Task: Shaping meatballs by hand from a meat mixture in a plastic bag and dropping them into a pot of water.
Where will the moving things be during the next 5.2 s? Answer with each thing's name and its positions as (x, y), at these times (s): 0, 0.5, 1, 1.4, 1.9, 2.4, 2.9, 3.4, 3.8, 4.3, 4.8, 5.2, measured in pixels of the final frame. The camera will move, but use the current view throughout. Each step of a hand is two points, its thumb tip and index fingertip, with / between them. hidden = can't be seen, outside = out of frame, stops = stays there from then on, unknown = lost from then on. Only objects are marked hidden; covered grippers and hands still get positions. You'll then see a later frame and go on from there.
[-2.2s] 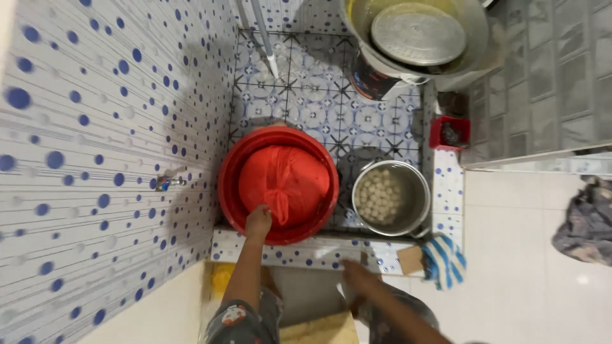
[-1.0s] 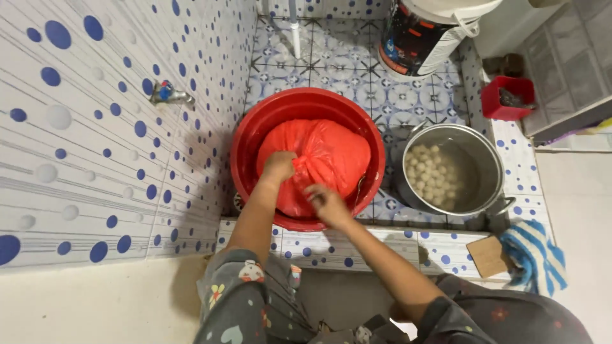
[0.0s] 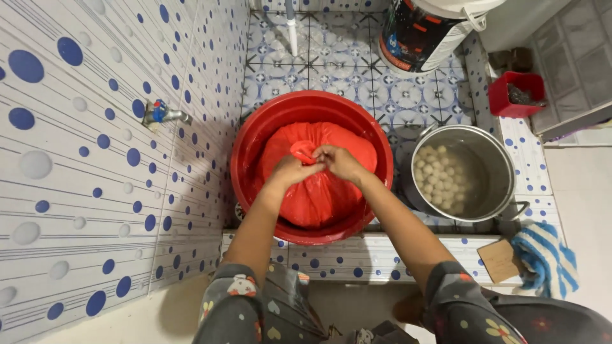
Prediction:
red plastic bag: (318, 172) (316, 170) (315, 176) (317, 181) (315, 178) (317, 176) (311, 179) (319, 174) (309, 192) (308, 175) stops
left hand: (323, 168)/(313, 158) (311, 146)/(301, 158) (303, 137)/(300, 148) (309, 162)/(326, 153) (305, 172)/(303, 164) (309, 172)/(306, 163) (234, 155)/(221, 145) (314, 186)/(312, 185) (269, 190)/(268, 162) (271, 201)/(272, 171) (297, 210)/(307, 201) (298, 179)/(300, 168)
right hand: (323, 161)/(314, 156) (322, 171)/(322, 165) (331, 203)/(336, 207) (365, 198)/(355, 174) (327, 183)/(327, 160) (333, 187)/(332, 167) (376, 178)/(376, 157) (323, 214)/(320, 211) (308, 233)/(310, 235) (352, 155)/(357, 145) (330, 192)/(330, 187) (327, 203)/(325, 179)

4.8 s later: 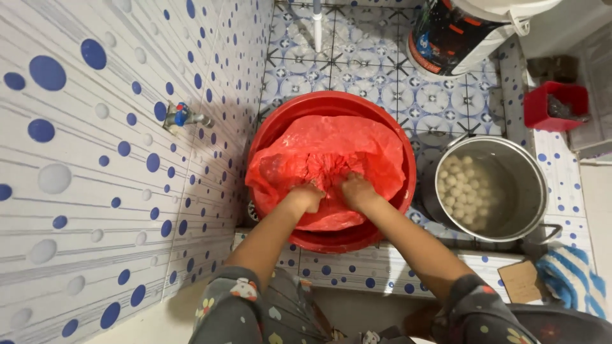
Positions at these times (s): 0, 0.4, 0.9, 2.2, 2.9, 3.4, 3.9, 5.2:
red plastic bag: (326, 170) (329, 174) (339, 195) (339, 195) (339, 195) (339, 195) (339, 195) (332, 158)
black-handled scissors: hidden hidden hidden outside outside outside (382, 241) (380, 187)
left hand: (311, 207)/(323, 198) (320, 175)/(321, 164) outside/(215, 339) outside outside outside (394, 298)/(382, 280) (339, 172)/(335, 159)
right hand: (347, 191)/(347, 187) (344, 202)/(343, 177) (350, 183)/(342, 171) (377, 187)/(369, 174) (394, 240)/(382, 221) outside (399, 277)/(386, 254) (385, 221)/(396, 210)

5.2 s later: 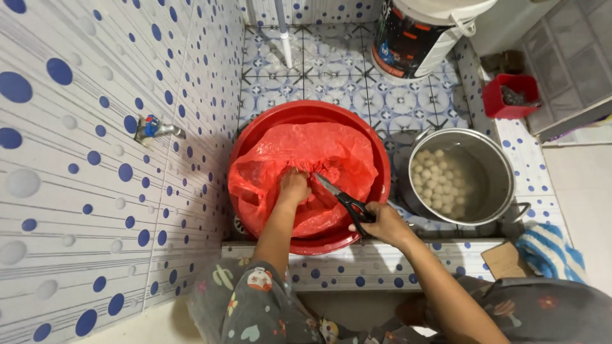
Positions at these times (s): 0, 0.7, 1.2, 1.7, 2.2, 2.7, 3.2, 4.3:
black-handled scissors: (344, 200) (346, 202) (335, 205) (324, 203) (319, 208) (314, 207) (366, 201) (354, 203)
left hand: (310, 189)/(306, 178) (308, 176)/(307, 176) (309, 172)/(306, 171) (310, 174)/(308, 177) (310, 175)/(309, 177) (310, 174)/(309, 177) (314, 187)/(311, 180) (321, 177)/(319, 180)
right hand: (352, 231)/(362, 220) (360, 230)/(372, 211) (344, 231)/(357, 221) (337, 222)/(345, 216) (324, 233)/(339, 228) (316, 222)/(326, 224) (357, 227)/(358, 222) (367, 232)/(378, 215)

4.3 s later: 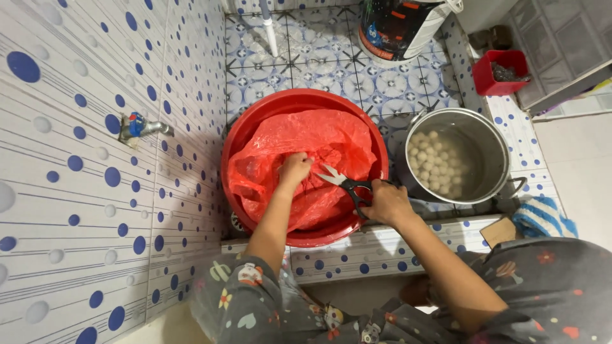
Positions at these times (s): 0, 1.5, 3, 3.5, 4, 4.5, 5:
black-handled scissors: (348, 184) (327, 177) (345, 186) (343, 187) (326, 185) (323, 185) (325, 174)
left hand: (313, 161)/(311, 165) (300, 148)/(300, 144) (307, 153)/(305, 161) (308, 159)/(303, 154) (309, 161)/(309, 154) (305, 159)/(303, 155) (296, 153)/(296, 144)
right hand: (364, 212)/(373, 194) (341, 197)/(353, 184) (357, 210)/(372, 197) (355, 213)/(368, 198) (332, 211)/(350, 194) (333, 206)/(344, 200) (338, 198)/(351, 180)

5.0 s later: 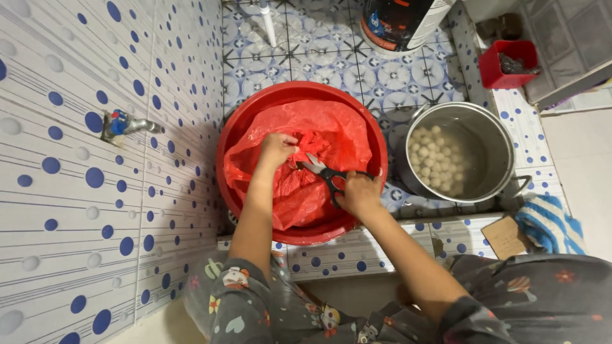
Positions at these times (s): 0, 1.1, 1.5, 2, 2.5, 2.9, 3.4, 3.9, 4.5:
black-handled scissors: (326, 174) (315, 161) (312, 162) (301, 163) (298, 152) (310, 153) (294, 154) (347, 186) (356, 190)
small scrap of red plastic: hidden hidden hidden hidden hidden (274, 122) (278, 117) (213, 144) (210, 303)
left hand: (297, 151)/(297, 142) (295, 123)/(290, 110) (280, 116)/(276, 108) (266, 115)/(266, 109) (279, 120)/(273, 103) (268, 114)/(260, 96) (285, 118)/(282, 103) (226, 165)/(161, 95) (208, 304)/(198, 272)
right hand: (340, 199)/(353, 180) (321, 189)/(340, 168) (329, 181)/(336, 173) (313, 191)/(326, 172) (303, 177)/(319, 163) (318, 177)/(328, 172) (304, 178)/(317, 167) (353, 209)/(360, 215) (359, 209)/(368, 217)

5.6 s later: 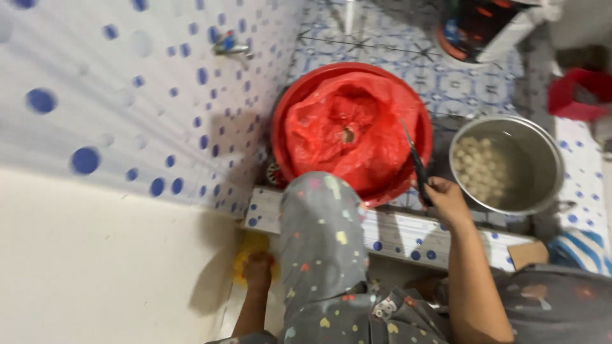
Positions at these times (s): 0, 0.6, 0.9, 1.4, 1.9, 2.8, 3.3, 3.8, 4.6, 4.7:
red plastic bag: (350, 132) (350, 132) (350, 132) (346, 118) (335, 126) (346, 127) (355, 132) (359, 137) (354, 137) (350, 136)
black-handled scissors: (417, 163) (440, 177) (451, 250) outside outside (595, 194) stops
left hand: (266, 261)/(269, 257) (278, 135)/(277, 124) (374, 121)/(380, 111) (365, 133)/(367, 129) (353, 148)/(352, 143) (385, 169)/(381, 156) (364, 151)/(354, 138) (363, 176)/(365, 172) (377, 151)/(364, 147) (374, 150)/(362, 144)
right hand: (416, 184)/(421, 194) (439, 208)/(437, 204) (466, 267)/(464, 262) outside outside outside (379, 133)/(375, 127) (376, 152)/(367, 146) (492, 153)/(487, 146) (528, 164)/(524, 158)

